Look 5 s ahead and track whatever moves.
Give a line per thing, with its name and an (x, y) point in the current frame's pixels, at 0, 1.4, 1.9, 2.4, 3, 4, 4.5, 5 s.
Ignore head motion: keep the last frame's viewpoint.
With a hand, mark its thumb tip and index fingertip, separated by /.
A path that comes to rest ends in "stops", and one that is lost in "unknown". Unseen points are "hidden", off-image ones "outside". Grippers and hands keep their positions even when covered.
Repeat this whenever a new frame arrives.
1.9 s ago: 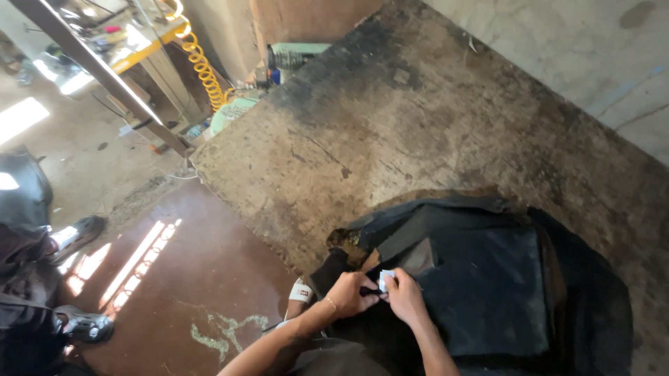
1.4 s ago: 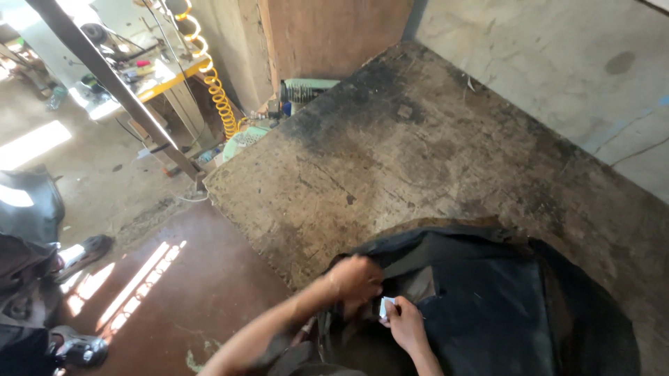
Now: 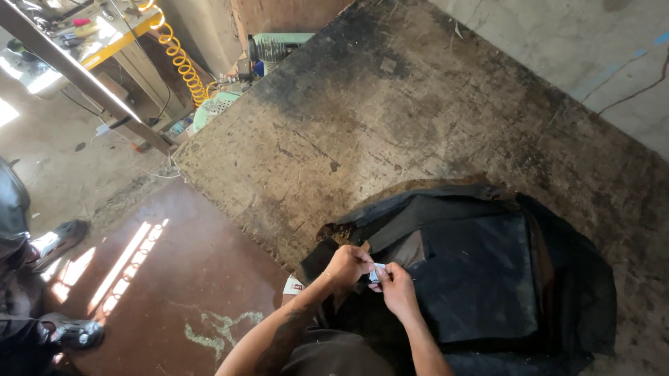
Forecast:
black and brown leather seat cover: (465, 277) (465, 277) (466, 276) (472, 259) (483, 232) (479, 234) stops
small white-wrapped razor blade: (376, 273) (374, 272) (392, 270) (422, 226) (463, 285) (447, 283) (445, 283) (441, 283)
left hand: (370, 266)/(371, 267) (369, 262)/(368, 264) (368, 292)/(366, 287) (379, 247)/(386, 234) (416, 286)/(434, 270) (429, 285)/(431, 288) (424, 283)/(429, 289) (412, 276)/(427, 284)
right hand: (379, 268)/(377, 277) (372, 271)/(373, 276) (391, 269)/(388, 275) (424, 230)/(430, 238) (463, 281)/(455, 291) (443, 283)/(445, 291) stops

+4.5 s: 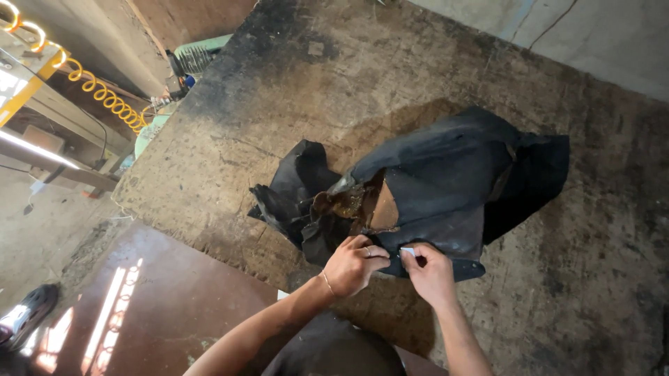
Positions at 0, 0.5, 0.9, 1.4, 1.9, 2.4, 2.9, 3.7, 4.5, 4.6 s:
black and brown leather seat cover: (426, 196) (424, 200) (425, 196) (418, 201) (415, 197) (415, 191) (408, 192) (408, 192) (398, 194) (399, 194)
small white-wrapped razor blade: (407, 253) (403, 254) (421, 261) (412, 244) (402, 227) (391, 210) (392, 215) (383, 228) (384, 246) (389, 245)
left hand: (382, 259)/(388, 264) (368, 257)/(384, 260) (374, 256)/(383, 259) (374, 246)/(382, 238) (361, 224)/(363, 218) (371, 215)/(376, 214) (369, 229)/(370, 233) (363, 243)/(363, 252) (329, 236)/(342, 248) (333, 251)/(344, 252)
right hand: (404, 254)/(406, 261) (402, 251)/(404, 260) (418, 259)/(414, 259) unknown

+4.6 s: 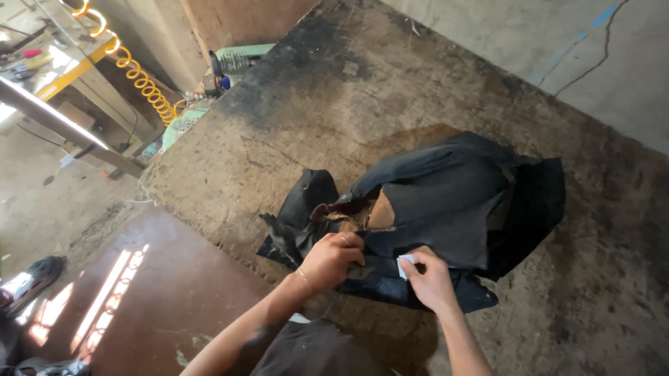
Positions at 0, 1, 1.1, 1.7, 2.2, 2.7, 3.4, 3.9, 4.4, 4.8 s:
black and brown leather seat cover: (421, 216) (420, 217) (420, 217) (420, 223) (417, 226) stops
small white-wrapped razor blade: (405, 264) (401, 250) (401, 251) (398, 261) (403, 267) (399, 257) (392, 260) (395, 251) (380, 256) (385, 265)
left hand: (351, 262)/(361, 265) (383, 260)/(387, 257) (382, 259)/(388, 259) (380, 265)/(385, 270) (366, 258)/(371, 256) (385, 261)/(384, 255) (381, 262)/(379, 262) (373, 274)/(365, 268) (367, 274)/(361, 270) (355, 271)/(349, 267)
right hand: (402, 260)/(406, 273) (398, 253)/(401, 259) (398, 254)/(402, 261) (397, 260)/(404, 264) (399, 264)/(402, 275) (398, 255)/(403, 265) (395, 261)/(399, 269) (400, 256)/(402, 260) (382, 259)/(385, 264) (390, 266)/(391, 269)

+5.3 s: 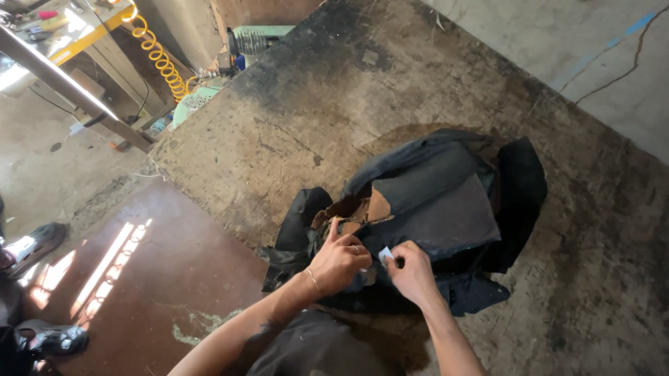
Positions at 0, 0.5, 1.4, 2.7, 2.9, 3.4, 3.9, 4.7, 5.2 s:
black and brown leather seat cover: (420, 221) (422, 224) (418, 221) (416, 222) (412, 220) (412, 221) (413, 221) (411, 223) (407, 221)
small white-wrapped razor blade: (385, 256) (402, 242) (406, 231) (382, 239) (378, 240) (383, 249) (379, 254) (368, 254) (374, 249)
left hand: (367, 263)/(361, 263) (363, 266)/(316, 226) (368, 249)/(367, 238) (362, 243)/(362, 253) (361, 251)/(361, 260) (354, 256)/(351, 266) (350, 255)/(346, 257) (348, 261)/(361, 264) (332, 260)/(348, 267)
right hand: (387, 259)/(392, 262) (404, 242)/(399, 244) (407, 232)/(405, 233) (383, 243)/(381, 245) (384, 244)/(382, 246) (385, 252)/(385, 255) (382, 259)/(384, 262) (371, 254)/(373, 263) (377, 254)/(380, 262)

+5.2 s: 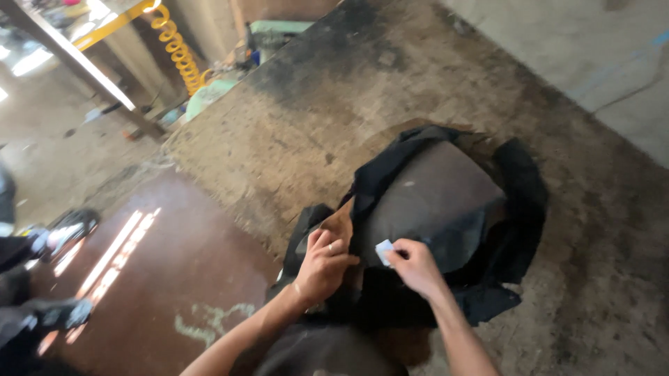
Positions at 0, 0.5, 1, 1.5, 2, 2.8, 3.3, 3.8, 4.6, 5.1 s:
small white-wrapped razor blade: (384, 251) (369, 256) (389, 257) (393, 268) (378, 267) (378, 272) (387, 274) (366, 268) (370, 274) (372, 275)
left hand: (343, 258)/(358, 266) (352, 263)/(363, 274) (368, 287)/(357, 265) (363, 282)/(368, 285) (368, 278)/(366, 277) (353, 271)/(359, 270) (374, 295)/(370, 300) (359, 290)/(357, 297) (358, 278)/(355, 279) (361, 278)/(363, 285)
right hand: (387, 256)/(389, 264) (372, 260)/(376, 264) (390, 258)/(391, 264) (393, 268)/(384, 263) (380, 271)/(380, 275) (382, 276)/(380, 278) (388, 275)/(382, 279) (368, 268)/(364, 273) (373, 277)/(379, 286) (376, 277)/(379, 284)

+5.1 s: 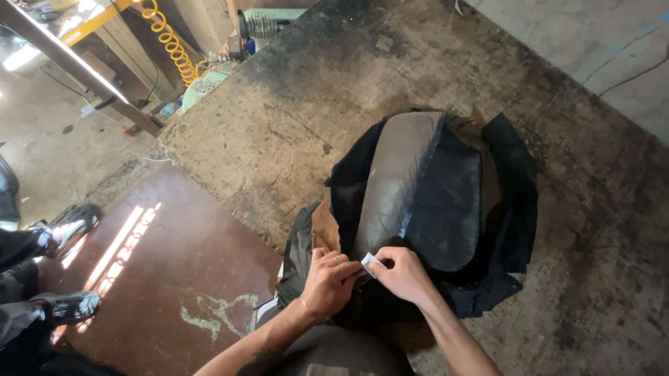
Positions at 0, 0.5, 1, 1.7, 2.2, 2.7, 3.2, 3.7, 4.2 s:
black and brown leather seat cover: (416, 219) (416, 215) (432, 217) (423, 219) (419, 224) (422, 225) (418, 226) (413, 225) (412, 229)
small white-wrapped razor blade: (369, 262) (396, 244) (467, 271) (398, 273) (387, 269) (389, 272) (386, 275) (388, 275) (373, 272)
left hand: (357, 266)/(360, 273) (383, 301)/(357, 281) (415, 292)/(434, 277) (377, 289)/(392, 286) (375, 280)/(380, 280) (361, 277)/(374, 285) (357, 277)/(373, 288) (380, 303)/(374, 289) (370, 293)/(371, 307)
right hand: (373, 265)/(377, 272) (396, 247)/(401, 261) (465, 271)/(459, 272) (396, 275)/(395, 282) (388, 272)/(391, 283) (389, 275)/(394, 286) (388, 277)/(395, 289) (389, 277)/(399, 291) (373, 275)/(379, 285)

